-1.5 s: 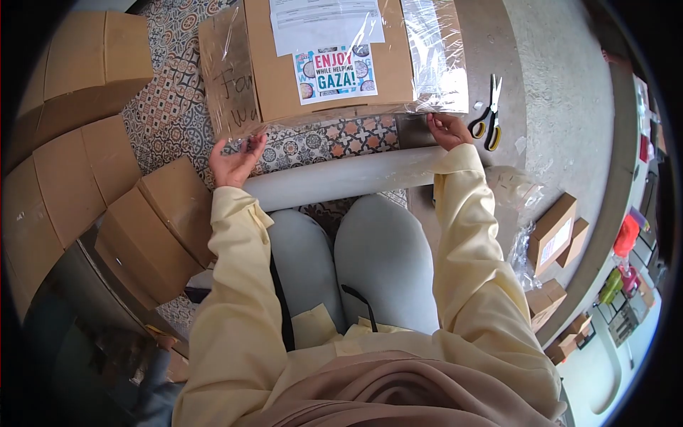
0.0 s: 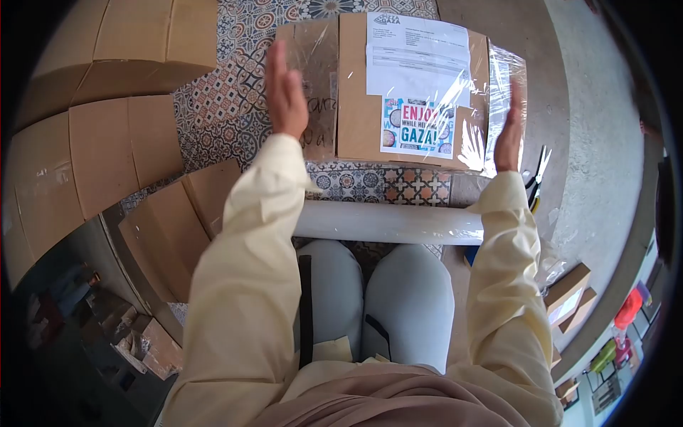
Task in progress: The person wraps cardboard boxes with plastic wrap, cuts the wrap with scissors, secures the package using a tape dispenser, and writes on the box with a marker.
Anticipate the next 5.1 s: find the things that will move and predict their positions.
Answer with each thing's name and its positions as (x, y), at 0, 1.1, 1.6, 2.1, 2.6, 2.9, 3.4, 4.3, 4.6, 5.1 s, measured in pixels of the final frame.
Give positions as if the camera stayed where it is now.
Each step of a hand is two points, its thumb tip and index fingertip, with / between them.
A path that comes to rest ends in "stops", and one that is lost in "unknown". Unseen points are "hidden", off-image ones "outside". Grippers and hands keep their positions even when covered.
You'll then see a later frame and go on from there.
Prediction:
roll of plastic wrap: (384, 223) (384, 223) (384, 223) (384, 223) (384, 223) (384, 223) (384, 223) (384, 223) (389, 212) (306, 181)
left hand: (286, 76)/(280, 53) (267, 143)/(302, 142) (251, 144)/(297, 152) (260, 148)/(262, 156) (262, 145)/(264, 152) (269, 147)/(261, 154) (328, 152)/(366, 158) (243, 188)/(273, 180) (311, 284)/(308, 263) (316, 313)/(307, 288)
right hand: (522, 113)/(519, 87) (522, 162)/(496, 144) (540, 176)/(506, 173) (516, 121)/(515, 105) (526, 102)/(506, 95) (505, 158)/(496, 152) (505, 182)/(480, 178) (491, 204)/(498, 190) (402, 251)/(398, 203) (327, 255)/(319, 191)

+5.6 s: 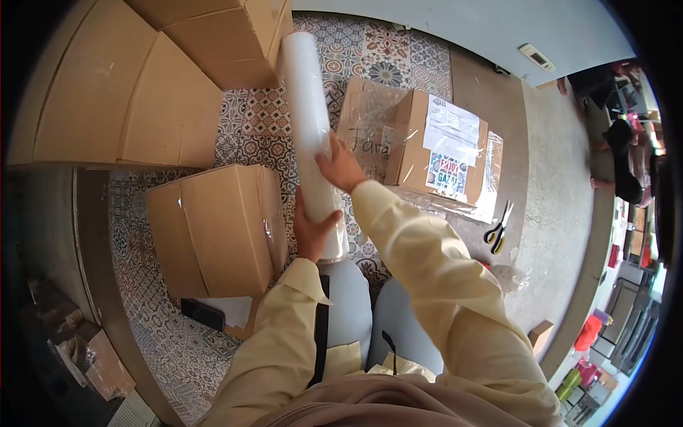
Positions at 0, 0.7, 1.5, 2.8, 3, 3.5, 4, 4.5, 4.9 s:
left hand: (339, 215)/(305, 188) (322, 205)/(295, 178) outside unknown
right hand: (320, 152)/(333, 133) (335, 135)/(359, 111) unknown

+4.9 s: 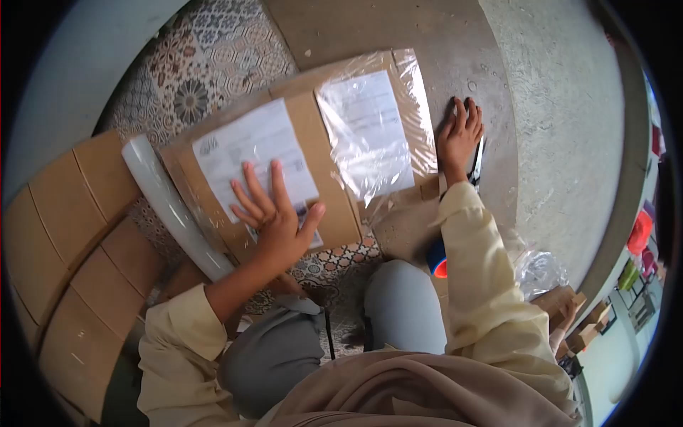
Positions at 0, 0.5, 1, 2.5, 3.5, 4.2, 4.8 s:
plastic-wrapped bundle of cardboard boxes: (299, 158) (299, 158) (288, 162) (293, 165) (304, 304) (305, 301) (323, 282)
roll of plastic wrap: (175, 216) (186, 238) (177, 252) stops
left hand: (316, 207)/(271, 165) (194, 246)/(189, 232) (215, 228)/(213, 223) (186, 226)/(211, 218) (174, 324)/(179, 299) (185, 309)/(190, 296) (216, 310)/(238, 298)
right hand: (452, 116)/(457, 99) (445, 223)/(446, 204) (428, 180)/(436, 170) (439, 148)/(438, 147) (493, 270)/(476, 276) (484, 301)/(476, 269) (460, 277)/(443, 263)

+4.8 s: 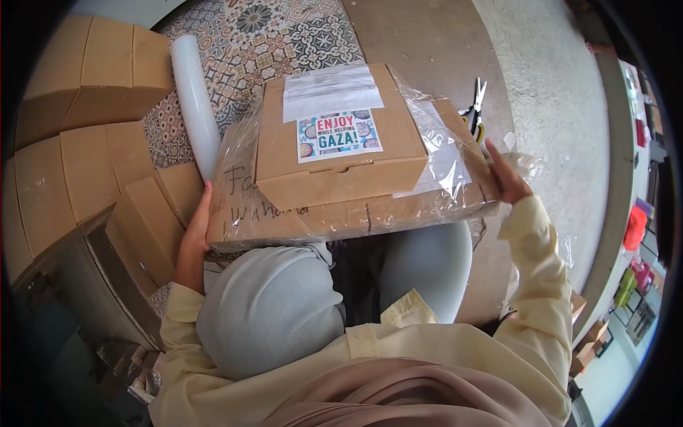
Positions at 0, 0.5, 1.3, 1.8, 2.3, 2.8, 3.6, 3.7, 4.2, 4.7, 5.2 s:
plastic-wrapped bundle of cardboard boxes: (347, 152) (344, 97) (347, 68) stops
orange and blue tape dispenser: (461, 186) (461, 186) (461, 186) (453, 163) (408, 206) (476, 201) (471, 200) (486, 199) (486, 199) (486, 199) (483, 193)
clear zip bag of white labels: (523, 168) (523, 168) (523, 168) (494, 139) (390, 157) (449, 67) outside outside (526, 100) (531, 142) (529, 144)
left hand: (210, 182)/(237, 189) (206, 127)/(225, 133) unknown
right hand: (483, 146)/(463, 153) (481, 91)/(467, 113) (471, 192)/(487, 183) (452, 181)/(461, 182) (446, 224)/(427, 213) (478, 251)/(507, 189) (487, 197)/(484, 192) (497, 185)/(513, 173) (566, 136)/(585, 101) (552, 150)/(551, 147) (472, 208)/(479, 192)

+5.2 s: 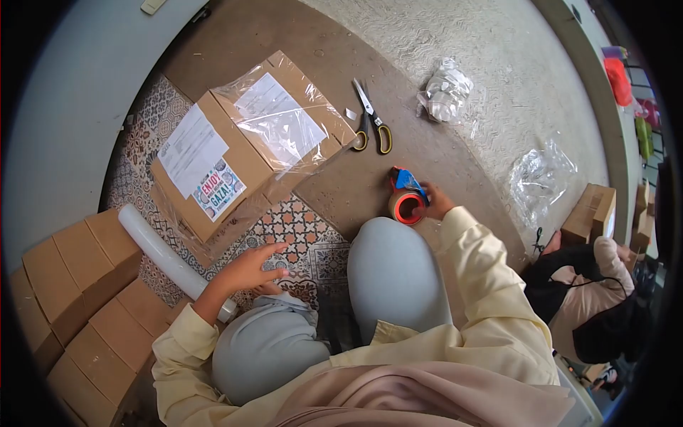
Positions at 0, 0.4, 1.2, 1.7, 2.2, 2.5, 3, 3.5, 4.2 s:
orange and blue tape dispenser: (408, 197) (318, 234) (237, 330) (239, 331) (284, 268) (296, 250) (306, 223) (302, 218) (297, 210)
left hand: (287, 275)/(287, 245) (277, 263)/(286, 250) (261, 304)/(263, 288) (257, 300)/(258, 296) (232, 287)/(232, 286) (226, 286)/(218, 281) (220, 276)/(204, 275) (212, 273)/(195, 271) (211, 262)/(194, 268)
right hand: (420, 205)/(421, 182) (376, 236)/(343, 204) (319, 304)/(267, 314) (323, 304)/(270, 322) (355, 234)/(328, 250) (373, 212)/(343, 232) (371, 195)/(342, 210) unknown

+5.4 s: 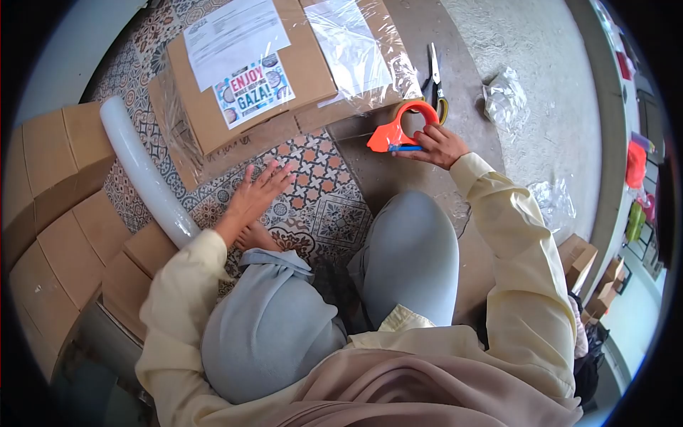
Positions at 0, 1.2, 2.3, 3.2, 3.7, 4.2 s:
orange and blue tape dispenser: (403, 129) (473, 84) (463, 13) (448, 42) stops
left hand: (271, 190)/(284, 169) (422, 97)/(434, 92) (423, 97)/(412, 68) (240, 216)/(243, 196) (160, 188)/(197, 174) (148, 126)/(153, 130)
right hand: (429, 143)/(396, 154) (490, 99)/(466, 94) (459, 31)/(443, 14) (431, 103)/(445, 99) (415, 71)/(402, 77) (393, 45)/(400, 45)

